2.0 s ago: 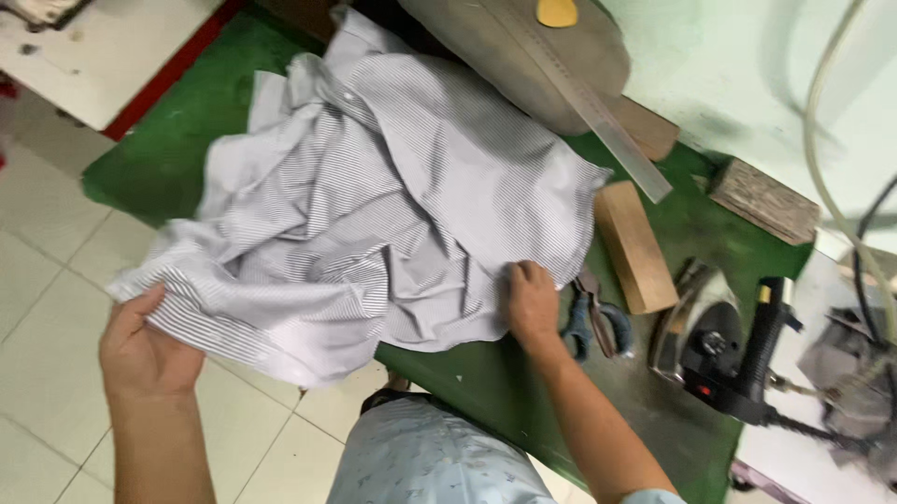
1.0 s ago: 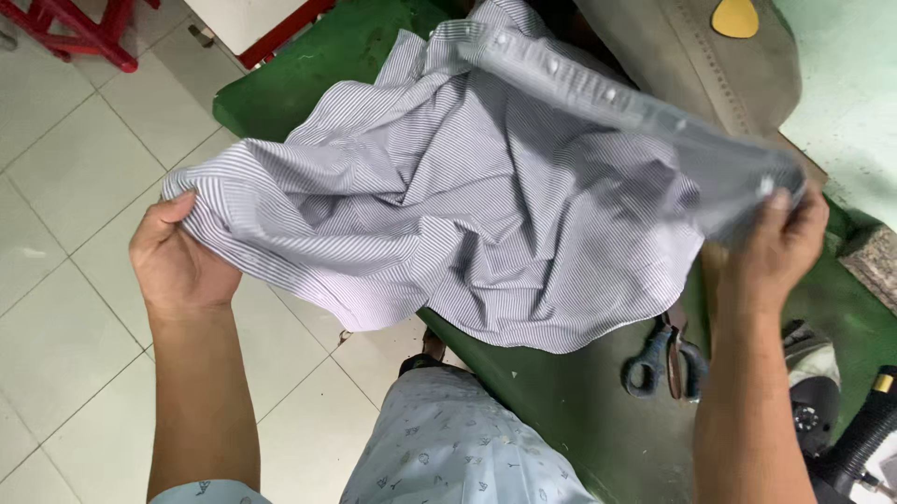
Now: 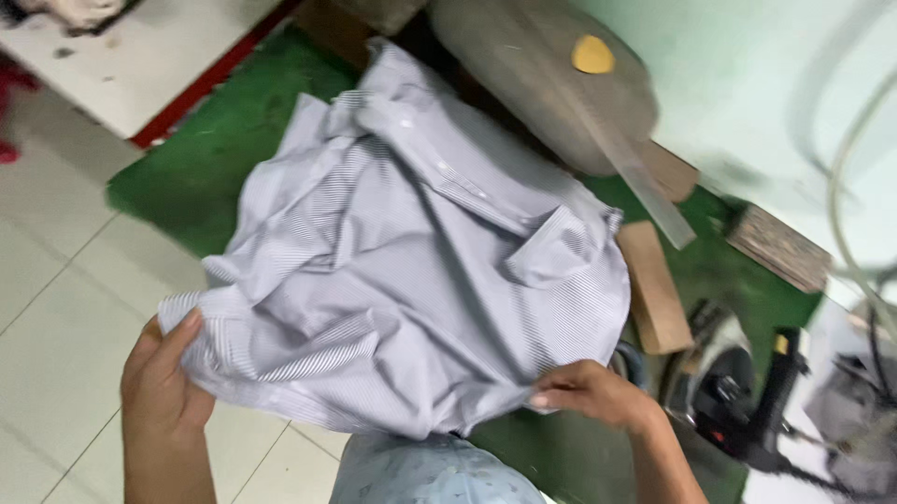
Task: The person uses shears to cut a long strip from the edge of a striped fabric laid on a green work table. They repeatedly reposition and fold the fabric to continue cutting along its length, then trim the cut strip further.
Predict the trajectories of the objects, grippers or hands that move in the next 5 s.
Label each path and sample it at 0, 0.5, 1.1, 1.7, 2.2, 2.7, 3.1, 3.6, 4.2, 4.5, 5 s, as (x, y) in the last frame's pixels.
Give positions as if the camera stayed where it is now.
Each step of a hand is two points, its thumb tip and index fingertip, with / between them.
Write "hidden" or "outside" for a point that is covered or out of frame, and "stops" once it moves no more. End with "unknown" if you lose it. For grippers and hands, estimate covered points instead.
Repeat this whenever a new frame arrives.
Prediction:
striped button-up shirt: (413, 259) (406, 250) (400, 275) (404, 227) (437, 279) (443, 267) (446, 262) (449, 258) (454, 260) (432, 277) (442, 266)
left hand: (198, 316)/(193, 301) (245, 312)/(233, 302) (109, 356)/(124, 341) unknown
right hand: (535, 402)/(539, 408) (481, 297)/(472, 276) (451, 316)/(461, 289) (522, 315)/(521, 298) (530, 415)/(518, 398) (506, 331)/(508, 327) (539, 248)/(541, 241) (653, 136)/(641, 161) (412, 361)/(413, 351) (426, 424)/(431, 379) (510, 334)/(496, 365)

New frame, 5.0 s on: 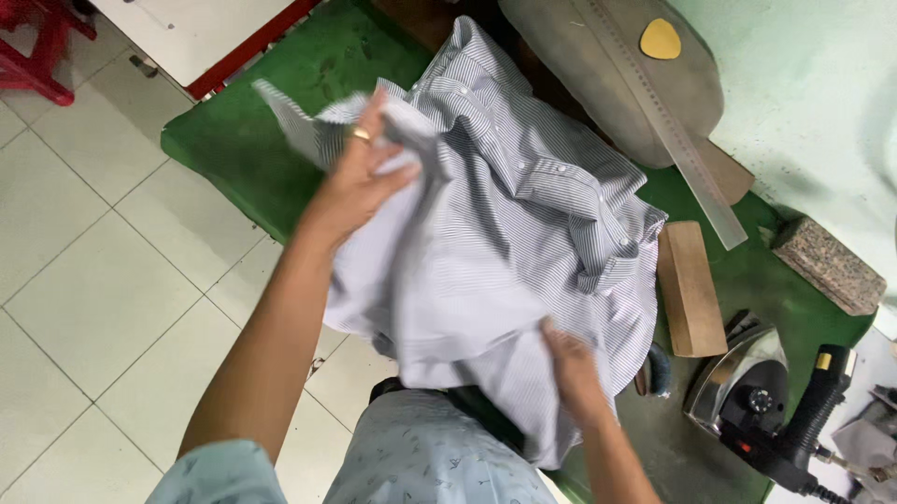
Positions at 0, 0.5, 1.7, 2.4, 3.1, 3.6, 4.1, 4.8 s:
striped button-up shirt: (491, 238) (496, 234) (473, 225) (480, 221) (437, 219) (360, 179) (360, 168) (391, 171)
left hand: (416, 170)/(378, 93) (312, 303)/(319, 296) (199, 93)/(195, 91) (373, 220)/(375, 195) (89, 264)/(89, 284) unknown
right hand: (545, 319)/(525, 349) (460, 383)/(477, 351) (604, 361)/(611, 349) (494, 372)/(505, 365) (616, 340)/(605, 306) (403, 240)/(404, 227) (500, 344)/(494, 353) (535, 366)/(522, 376)

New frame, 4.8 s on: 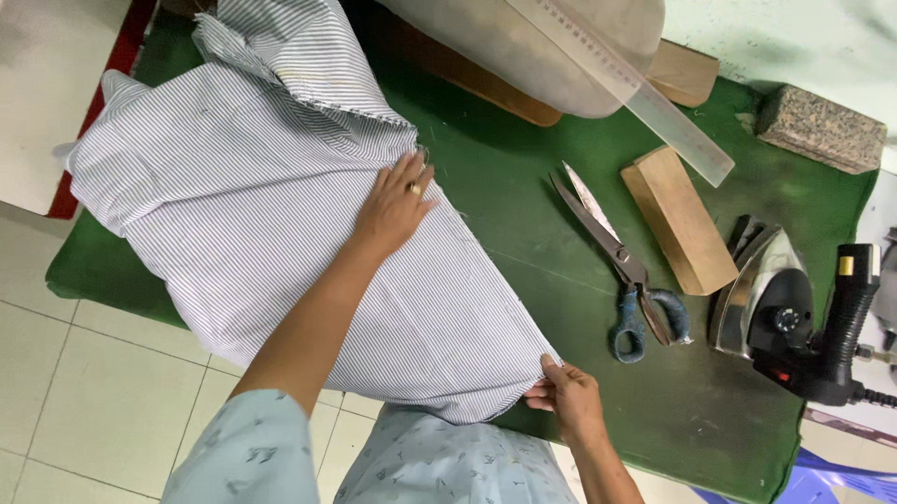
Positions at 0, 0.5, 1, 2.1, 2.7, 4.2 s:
striped button-up shirt: (308, 224) (325, 221) (307, 208) (358, 277) (352, 289) (350, 281)
blue-handled tailor's shears: (631, 270) (631, 270) (631, 270) (626, 262) (663, 435) (644, 419)
left hand: (438, 201)/(431, 167) (428, 154)/(414, 157) (419, 203)/(430, 182) (539, 374)/(534, 360) (529, 348)/(526, 349) (528, 354)/(527, 354)
right hand: (544, 359)/(535, 374) (525, 326)/(534, 322) (466, 250)/(504, 213) (633, 337)/(648, 281) (688, 497)/(672, 483) (666, 470)/(664, 437)

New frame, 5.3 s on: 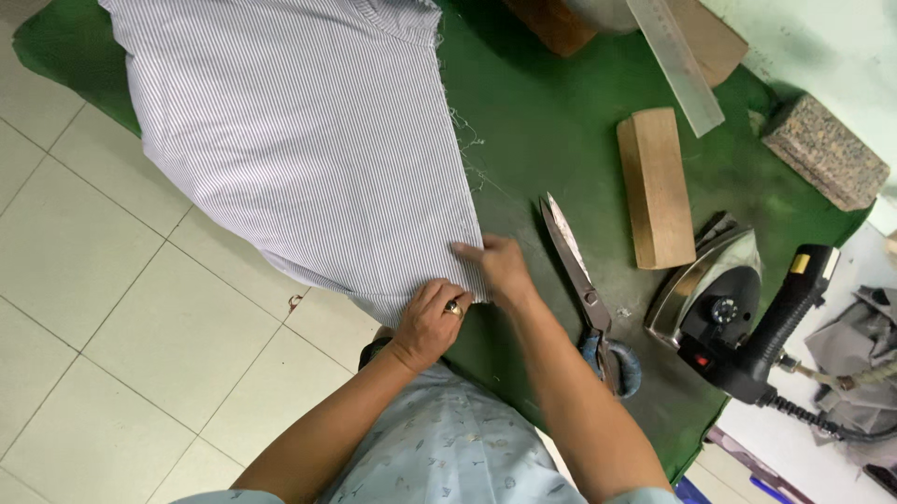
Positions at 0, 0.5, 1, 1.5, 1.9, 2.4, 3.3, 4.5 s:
blue-handled tailor's shears: (594, 308) (594, 308) (593, 310) (571, 399) (514, 395) (512, 387) (501, 342) (494, 304)
left hand: (468, 299)/(471, 296) (467, 298)/(467, 294) (474, 299)/(464, 303) (476, 303)/(453, 314) (478, 302)/(467, 307) (474, 302)/(473, 301) (471, 305)/(477, 299) (440, 211)/(451, 175)
right hand: (450, 245)/(460, 243) (485, 252)/(485, 223) (593, 386)/(617, 347) (567, 465)/(570, 459) (515, 460)/(518, 449) (515, 454)/(525, 459) (500, 408)/(519, 413) (497, 368)/(511, 368)

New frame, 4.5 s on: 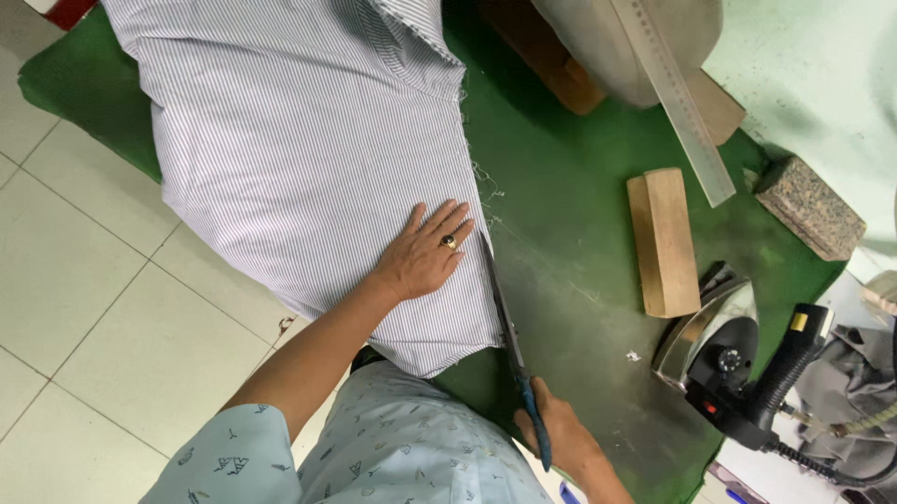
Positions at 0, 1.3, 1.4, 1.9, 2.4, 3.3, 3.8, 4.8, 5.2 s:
striped button-up shirt: (322, 168) (322, 168) (322, 168) (322, 168) (322, 168) (322, 168) (322, 168) (364, 219) (384, 235)
blue-handled tailor's shears: (513, 347) (495, 294) (494, 288) (491, 266) (484, 249) (576, 286) (606, 284) stops
left hand: (463, 257)/(472, 220) (448, 169)/(454, 131) (445, 160)/(452, 122) (445, 157)/(451, 120) (444, 158)/(450, 121) (472, 212)/(465, 168) (473, 375)/(464, 322) (531, 480)/(512, 462) (420, 125)/(455, 96)
right hand: (518, 412)/(531, 412) (498, 363)/(499, 354) (497, 353)/(508, 355) (488, 328)/(505, 330) (481, 308)/(485, 307) (574, 334)/(576, 342) (523, 327)/(535, 299) (537, 407)/(545, 419) (538, 278)/(544, 272)

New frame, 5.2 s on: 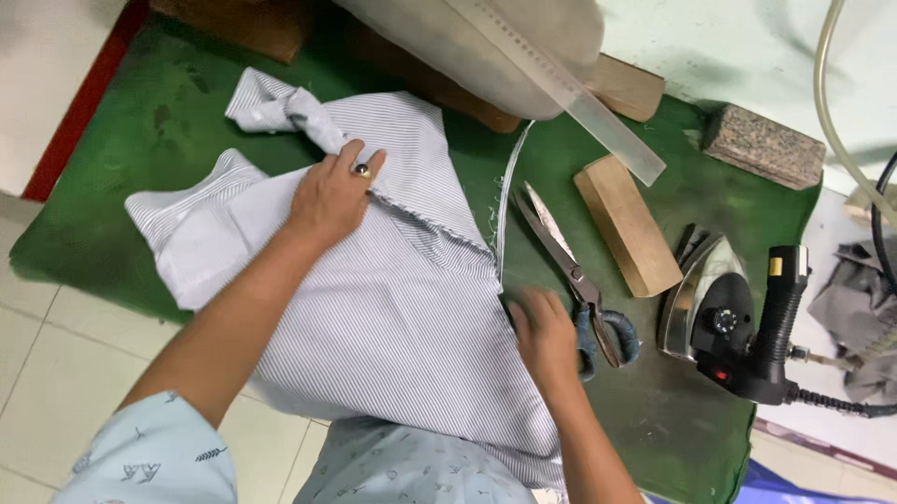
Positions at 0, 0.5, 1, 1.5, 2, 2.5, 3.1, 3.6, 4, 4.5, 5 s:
striped button-up shirt: (378, 287) (326, 329) (366, 296) (360, 304) (370, 290) (356, 274) (354, 297) stops
left hand: (360, 192)/(383, 158) (269, 281)/(270, 264) (371, 68)/(369, 62) (363, 220)/(349, 183) (412, 151)/(406, 116) (436, 294)/(434, 287) (451, 325)/(448, 306) (458, 326)/(448, 301) (479, 379)/(455, 321) (451, 349)/(450, 346) (446, 351)/(446, 348)
right hand: (509, 299)/(514, 291) (452, 312)/(460, 305) (432, 283)/(450, 286) (429, 299)/(441, 283) (440, 298)/(443, 282) (473, 314)/(483, 298) (477, 365)/(480, 344) (475, 371)/(468, 353) (524, 330)/(524, 325) (425, 295)/(416, 264) (571, 322)/(582, 291)

